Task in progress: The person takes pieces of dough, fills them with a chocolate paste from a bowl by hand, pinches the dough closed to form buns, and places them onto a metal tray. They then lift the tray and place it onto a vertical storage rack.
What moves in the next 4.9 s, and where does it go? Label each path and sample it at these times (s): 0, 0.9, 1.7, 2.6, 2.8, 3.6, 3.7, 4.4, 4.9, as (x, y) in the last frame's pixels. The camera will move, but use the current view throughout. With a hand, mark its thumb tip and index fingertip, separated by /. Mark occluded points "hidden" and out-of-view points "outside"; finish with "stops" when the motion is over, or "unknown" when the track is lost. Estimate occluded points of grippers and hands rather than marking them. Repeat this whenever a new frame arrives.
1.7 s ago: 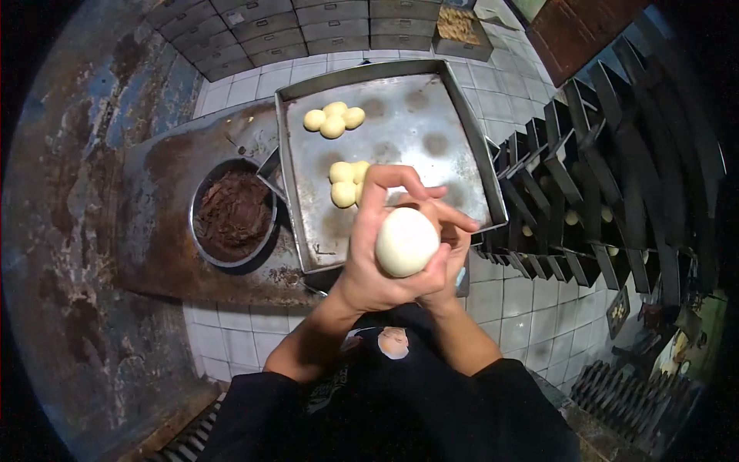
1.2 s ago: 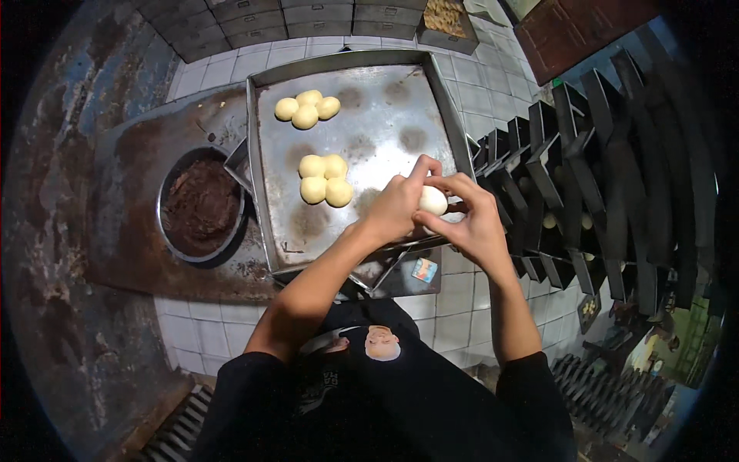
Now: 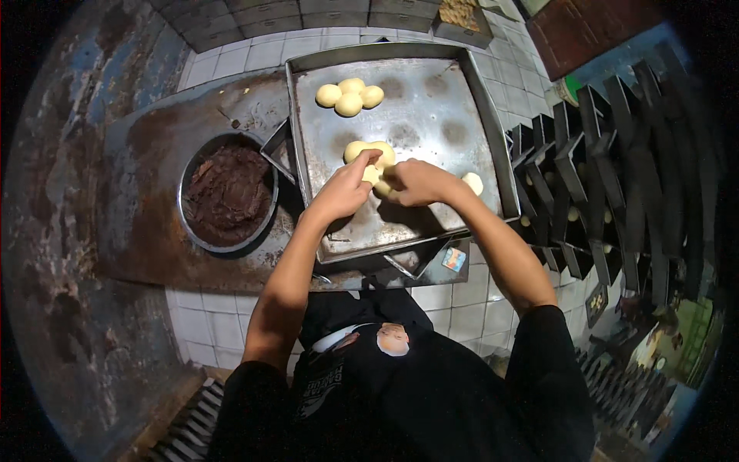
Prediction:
pale dough piece: (386, 187) (200, 231) (206, 273) (204, 261) (206, 254) (236, 258) (231, 267) (218, 268) (245, 253)
small metal spoon: (321, 278) (321, 278) (321, 278) (266, 223) (222, 247) (294, 253) stops
left hand: (366, 183)/(380, 154) (179, 198)/(202, 203) (217, 275)/(217, 269) (217, 267)/(214, 256) (221, 260)/(214, 247) (246, 271)/(246, 256) (246, 285)/(249, 267) (219, 252)/(239, 240) (262, 251)/(257, 222)
right hand: (398, 202)/(391, 186) (205, 199)/(208, 205) (286, 251)/(284, 241) (258, 225)/(255, 222) (231, 251)/(215, 243) (250, 287)/(250, 241) (226, 292)/(218, 241) (214, 281)/(210, 252) (259, 267)/(283, 214)

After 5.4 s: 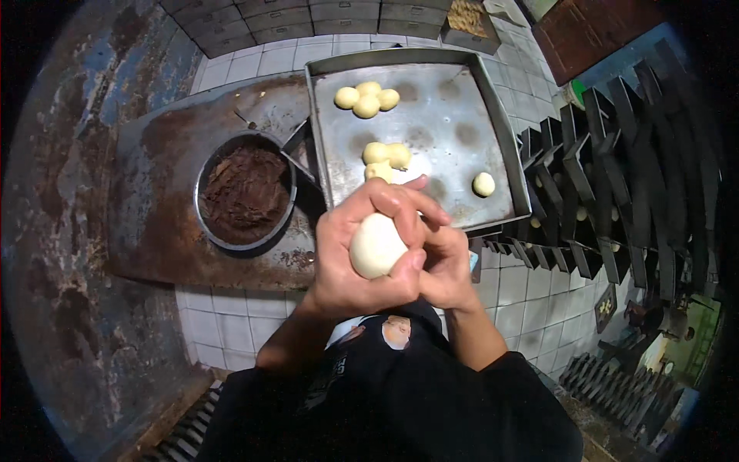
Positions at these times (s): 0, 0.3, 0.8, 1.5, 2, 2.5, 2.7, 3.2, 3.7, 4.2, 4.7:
pale dough piece: (378, 245) (416, 211) (442, 195) (426, 199) (435, 194) stops
pale dough piece: (398, 156) (398, 156) (398, 156) (398, 156) (407, 175) (327, 186) (263, 204) (254, 257) (215, 264) (213, 263) (217, 258)
small metal spoon: (316, 250) (316, 250) (316, 250) (316, 250) (316, 250) (316, 250) (316, 250) (316, 250) (316, 250) (299, 209) (271, 230)
left hand: (423, 263)/(416, 230) (465, 233)/(460, 203) (451, 204)/(440, 165) (396, 202)/(387, 168) (390, 191)/(380, 149) (297, 155)/(329, 181) (234, 176)/(266, 199) (264, 273)/(255, 240) (222, 266)/(217, 257) (220, 265)/(218, 257) (226, 261)/(218, 251)
right hand: (398, 259)/(388, 220) (447, 242)/(426, 192) (454, 213)/(449, 178) (417, 215)/(418, 169) (420, 182)/(416, 173) (329, 204)/(332, 187) (269, 180)/(271, 187) (248, 219)/(260, 240) (307, 254)/(299, 239) (284, 212)/(294, 214) (258, 230)/(253, 228)

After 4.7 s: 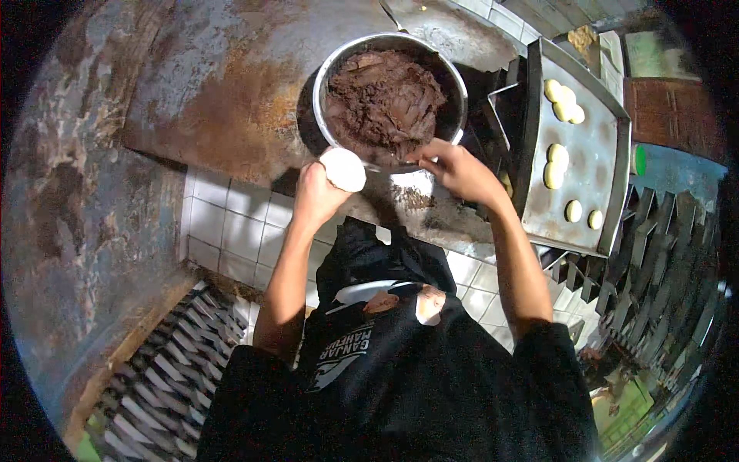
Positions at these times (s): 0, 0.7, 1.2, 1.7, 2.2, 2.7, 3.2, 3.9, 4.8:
pale dough piece: (343, 170) (395, 167) (455, 199) (474, 201) (478, 205) (553, 214) (622, 265) (627, 212) hidden
small metal spoon: (413, 161) (423, 205) (443, 207) (490, 213) hidden hidden hidden hidden hidden
left hand: (360, 180)/(349, 161) (398, 179)/(391, 157) (449, 223)/(453, 192) (446, 185)/(464, 172) (457, 176)/(466, 167) (563, 222)/(565, 196) (614, 276)/(629, 230) (609, 217)/(626, 190) (576, 161)/(584, 135)
right hand: (428, 164)/(418, 156) (431, 217)/(438, 196) (457, 202)/(459, 178) (459, 218)/(472, 176) (457, 218)/(488, 159) (531, 212)/(531, 178) (597, 259)/(596, 224) (620, 219)/(626, 200) (588, 167)/(598, 150)

